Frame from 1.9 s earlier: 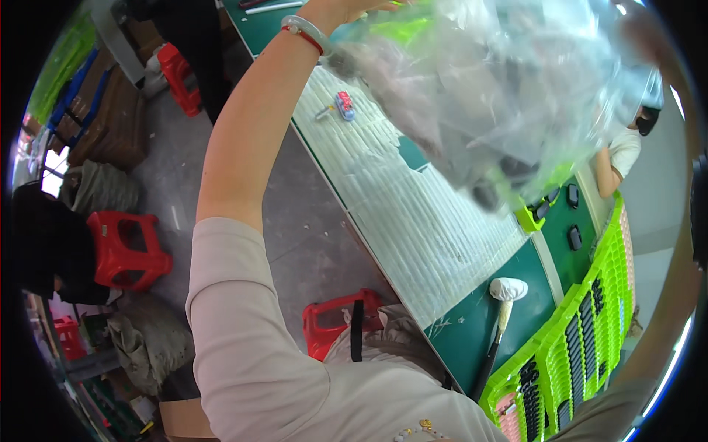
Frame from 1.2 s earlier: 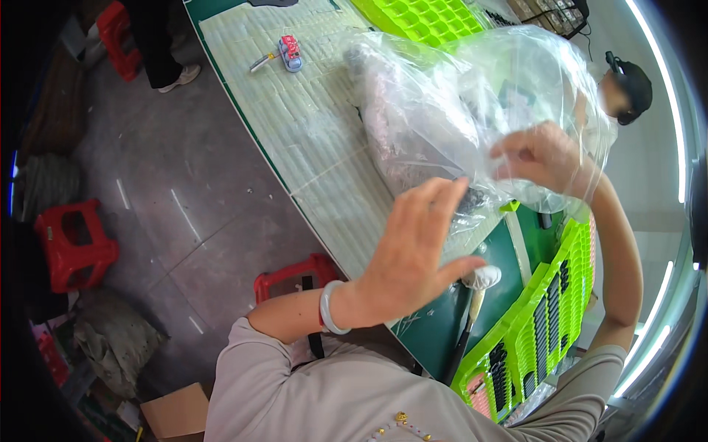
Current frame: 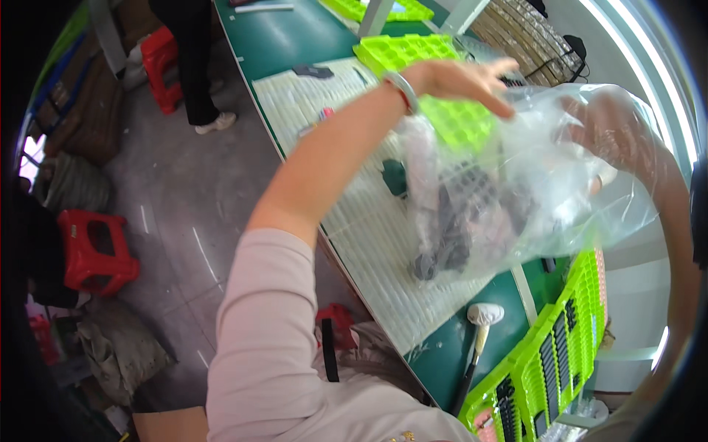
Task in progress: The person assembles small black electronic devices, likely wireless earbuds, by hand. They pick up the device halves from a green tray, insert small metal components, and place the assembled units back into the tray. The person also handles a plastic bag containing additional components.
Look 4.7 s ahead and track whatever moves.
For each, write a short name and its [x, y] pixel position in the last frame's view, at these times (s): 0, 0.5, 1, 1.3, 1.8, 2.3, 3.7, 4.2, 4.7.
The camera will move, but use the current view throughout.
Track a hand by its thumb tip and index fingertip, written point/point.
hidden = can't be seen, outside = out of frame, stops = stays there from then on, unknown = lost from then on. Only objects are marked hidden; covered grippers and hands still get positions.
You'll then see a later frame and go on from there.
large clear plastic bag of parts: [509, 182] [548, 214] [539, 102] [485, 81] [419, 36] [443, 54] stops
small clear bag of metal pins: hidden [596, 204] [614, 229] [624, 243] [638, 268] [491, 289] [485, 310] [488, 298] [459, 294]
white-headed mallet: [476, 354] [476, 354] [476, 354] [476, 354] [476, 354] [476, 354] [577, 370] [408, 170] [394, 177]
left hand: [506, 121]/[508, 69] [554, 179]/[543, 169] outside outside outside [475, 256]/[472, 164] [467, 296]/[494, 284] [469, 311]/[499, 288] [494, 259]/[479, 255]
right hand: [567, 121]/[559, 89] [662, 143]/[669, 134] [683, 207]/[679, 229] [509, 313]/[509, 324] [564, 310]/[563, 324] [532, 290]/[529, 300] [560, 401]/[570, 373] [392, 177]/[401, 180] [485, 346]/[490, 324]

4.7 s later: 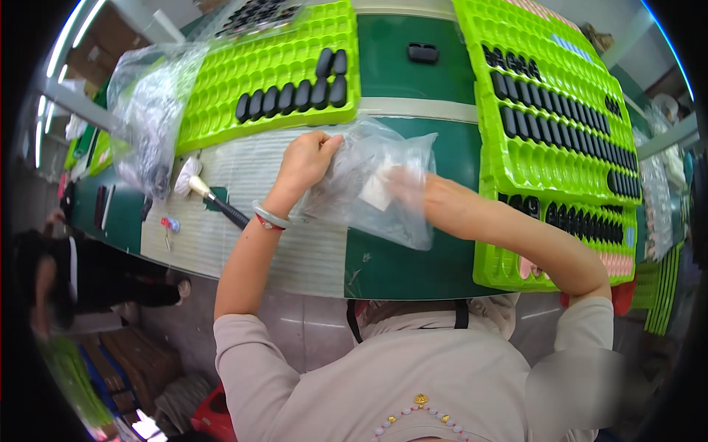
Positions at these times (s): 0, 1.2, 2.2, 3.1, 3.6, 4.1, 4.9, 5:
small clear bag of metal pins: [371, 182] [376, 165] [369, 174] stops
black earbud case shell: hidden hidden [588, 141] [586, 178] [456, 241] [477, 247] stops
black earbud case insert: hidden hidden hidden hidden [524, 194] [509, 222] [523, 243] [525, 241]
left hand: [335, 137]/[328, 149] [428, 208]/[418, 188] [579, 164]/[586, 154] [580, 195]/[586, 169] [474, 221]/[484, 201] [507, 237]/[502, 246] [506, 256]/[508, 230] [503, 262]/[507, 223]
right hand: [414, 205]/[387, 187] [499, 178]/[499, 167] [598, 104]/[601, 104] [603, 139]/[604, 130] [517, 220]/[540, 206] [504, 246]/[530, 234] [508, 280]/[526, 213] [508, 278]/[529, 210]

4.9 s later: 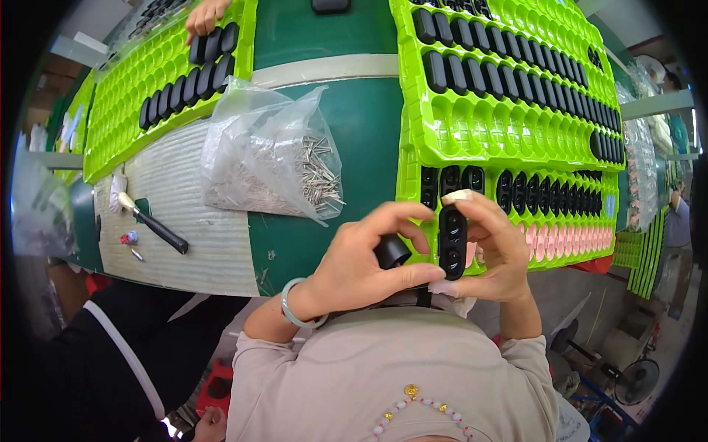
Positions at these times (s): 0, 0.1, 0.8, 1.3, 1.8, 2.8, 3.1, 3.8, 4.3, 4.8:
black earbud case shell: [389, 252] [381, 251] [379, 252] [379, 250] [378, 244] [375, 270] [377, 276] [386, 238] [393, 239] [396, 240]
black earbud case insert: [452, 241] [455, 239] [437, 243] [437, 241] [441, 237] [428, 261] [425, 264] [434, 244] [421, 241] [417, 239]
left hand: [427, 258]/[431, 224] [424, 265]/[427, 216] [420, 266]/[422, 228] [420, 263]/[422, 226] [415, 257]/[414, 204] [416, 280]/[414, 248] [416, 280]/[413, 252] [384, 231]/[390, 189] [395, 247]/[405, 221] [400, 255]/[402, 216]
right hand: [434, 285]/[455, 203] [432, 283]/[460, 199] [420, 285]/[445, 202] [419, 286]/[444, 201] [423, 285]/[448, 196] [414, 302]/[432, 223] [411, 304]/[429, 225] [420, 283]/[437, 208] [424, 272]/[422, 206] [425, 263]/[410, 211]

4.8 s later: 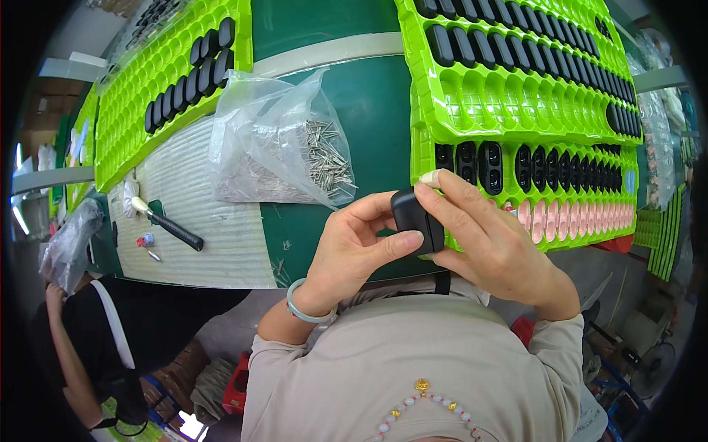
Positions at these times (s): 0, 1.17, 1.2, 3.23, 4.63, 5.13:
black earbud case shell: [412, 223] [392, 178] [391, 173] hidden hidden hidden
black earbud case insert: [434, 221] [409, 163] [406, 158] hidden hidden hidden
black earbud case shell: hidden hidden hidden [638, 129] [382, 190] [385, 193]
black earbud case insert: hidden hidden hidden [598, 27] [357, 261] [401, 287]
left hand: [417, 238]/[417, 197] [393, 205]/[373, 135] [392, 200]/[367, 129] [592, 22]/[594, 19] [348, 241]/[393, 238] [400, 265]/[428, 274]
right hand: [444, 246]/[425, 192] [456, 223]/[465, 152] [448, 217]/[451, 174] [640, 131]/[639, 128] [395, 206]/[411, 191] [424, 288]/[420, 275]

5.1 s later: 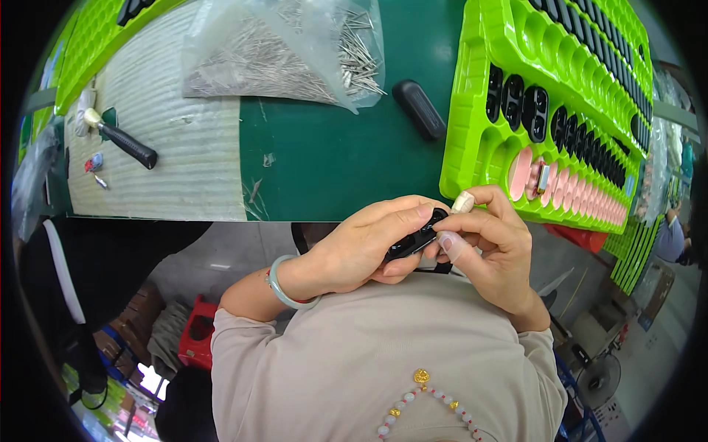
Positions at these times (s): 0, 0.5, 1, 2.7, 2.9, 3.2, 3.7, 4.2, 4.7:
black earbud case shell: [419, 109] [419, 109] [419, 109] [419, 109] [419, 109] [419, 109] [419, 109] [416, 107] [512, 143]
black earbud case insert: [416, 235] [424, 199] [390, 203] [427, 109] [419, 138] [459, 180] [460, 213] [360, 181] [434, 183]
left hand: [423, 206]/[450, 223] [430, 209]/[444, 200] [429, 217]/[403, 210] [371, 80]/[437, 93] [407, 86]/[459, 118] [464, 125]/[485, 160] [464, 169]/[481, 174] [347, 166]/[376, 149] [427, 172]/[442, 148]
right hand: [442, 241]/[441, 222] [473, 214]/[485, 177] [453, 210]/[456, 196] unknown

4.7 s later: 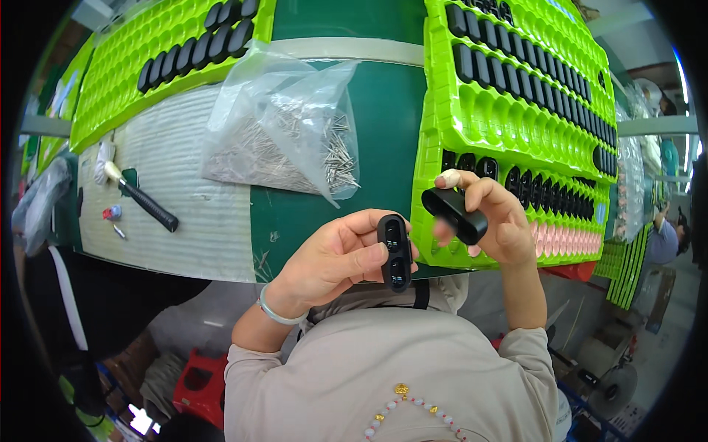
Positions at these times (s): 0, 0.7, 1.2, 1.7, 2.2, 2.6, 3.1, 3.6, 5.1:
black earbud case shell: [455, 215] [448, 223] [438, 187] [431, 187] [403, 210] [404, 234] [411, 236] [407, 242] outside
black earbud case insert: [394, 253] [425, 264] [428, 215] [461, 197] [459, 211] [442, 234] [435, 238] [430, 241] hidden
left hand: [387, 246]/[401, 226] [423, 272]/[428, 233] [420, 229]/[420, 187] [422, 223]/[418, 173] [405, 228]/[410, 189] [404, 237]/[410, 211] [415, 245]/[413, 212] [416, 248]/[415, 225] [404, 236]/[411, 211]
right hand: [475, 238]/[467, 204] [465, 251]/[450, 197] [472, 221]/[484, 180] [487, 205]/[464, 184] [478, 204]/[457, 190] [449, 230]/[434, 213] [438, 234]/[427, 221] [434, 237]/[426, 222] outside

